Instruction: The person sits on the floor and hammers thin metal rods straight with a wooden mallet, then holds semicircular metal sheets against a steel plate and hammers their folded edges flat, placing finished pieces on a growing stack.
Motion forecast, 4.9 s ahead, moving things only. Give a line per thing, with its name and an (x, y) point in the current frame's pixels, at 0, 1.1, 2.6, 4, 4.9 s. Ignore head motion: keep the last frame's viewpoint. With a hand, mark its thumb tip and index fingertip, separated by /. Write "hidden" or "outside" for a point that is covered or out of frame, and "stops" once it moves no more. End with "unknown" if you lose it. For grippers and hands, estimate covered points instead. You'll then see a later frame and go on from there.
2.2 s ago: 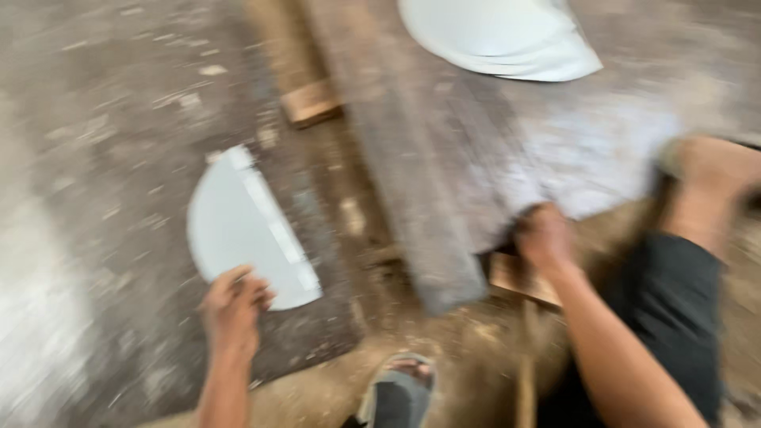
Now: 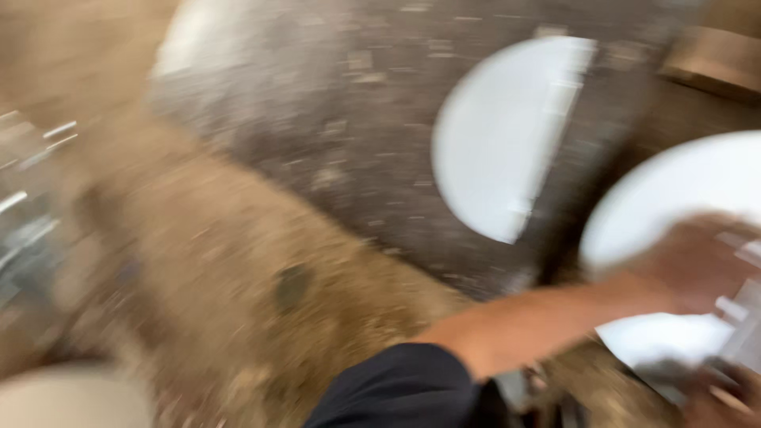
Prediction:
semicircular metal sheet with folded edge: (675, 238) (634, 230) (640, 222) (667, 214) (656, 212)
left hand: (737, 320)/outside (673, 307)/(713, 288) (677, 312)/(713, 287) (707, 289)/(744, 269) (700, 285)/(737, 258)
right hand: (692, 336)/(716, 331) (672, 349)/(674, 354) outside outside outside

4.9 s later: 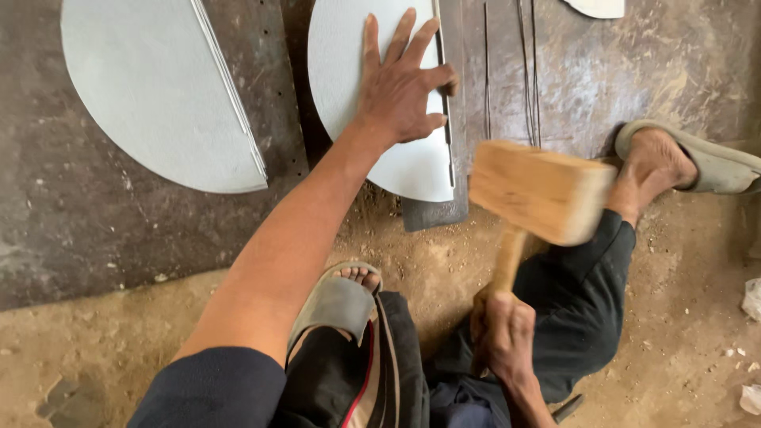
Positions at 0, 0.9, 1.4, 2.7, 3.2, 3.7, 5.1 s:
wooden mallet: (526, 220) (521, 191) (490, 14) outside (466, 12) (470, 11) (461, 84)
semicircular metal sheet with folded edge: (380, 81) (376, 124) (378, 128) (382, 132) (379, 131) (379, 130) (374, 126)
left hand: (440, 122)/(446, 87) (425, 150)/(438, 121) (437, 107)/(423, 66) (445, 104)/(431, 65) (443, 103)/(430, 63) (441, 104)/(429, 63) (347, 142)/(342, 127)
right hand: (484, 294)/(481, 312) (498, 258)/(476, 281) (480, 129)/(466, 163) (494, 98)/(468, 134) (470, 118)/(461, 154) (479, 117)/(474, 154) (457, 186)/(458, 222)

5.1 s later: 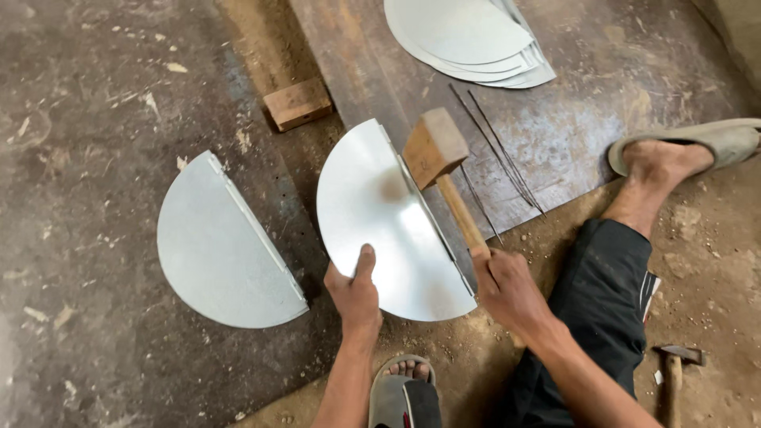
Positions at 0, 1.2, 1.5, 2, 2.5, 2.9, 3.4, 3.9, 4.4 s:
wooden mallet: (444, 176) (514, 276) (489, 263) (462, 199) (440, 172) (486, 125) (460, 160) (462, 220) (474, 259)
semicircular metal sheet with folded edge: (388, 228) (380, 218) (381, 223) (383, 227) (384, 227) (390, 226) (386, 223) (379, 220) (377, 217)
left hand: (369, 248)/(363, 237) (364, 247)/(356, 231) (363, 249)/(353, 234) (366, 252)/(349, 236) (369, 254)/(355, 240) (367, 251)/(357, 240) (365, 249)/(353, 235) (362, 246)/(344, 230) (360, 247)/(344, 231)
right hand: (474, 257)/(489, 288) (532, 349)/(525, 357) (512, 334)/(507, 345) (485, 277)/(493, 302) (467, 246)/(477, 274) (482, 227)/(480, 263) (490, 240)/(488, 277) (504, 300)/(514, 343) (514, 336)/(512, 351)

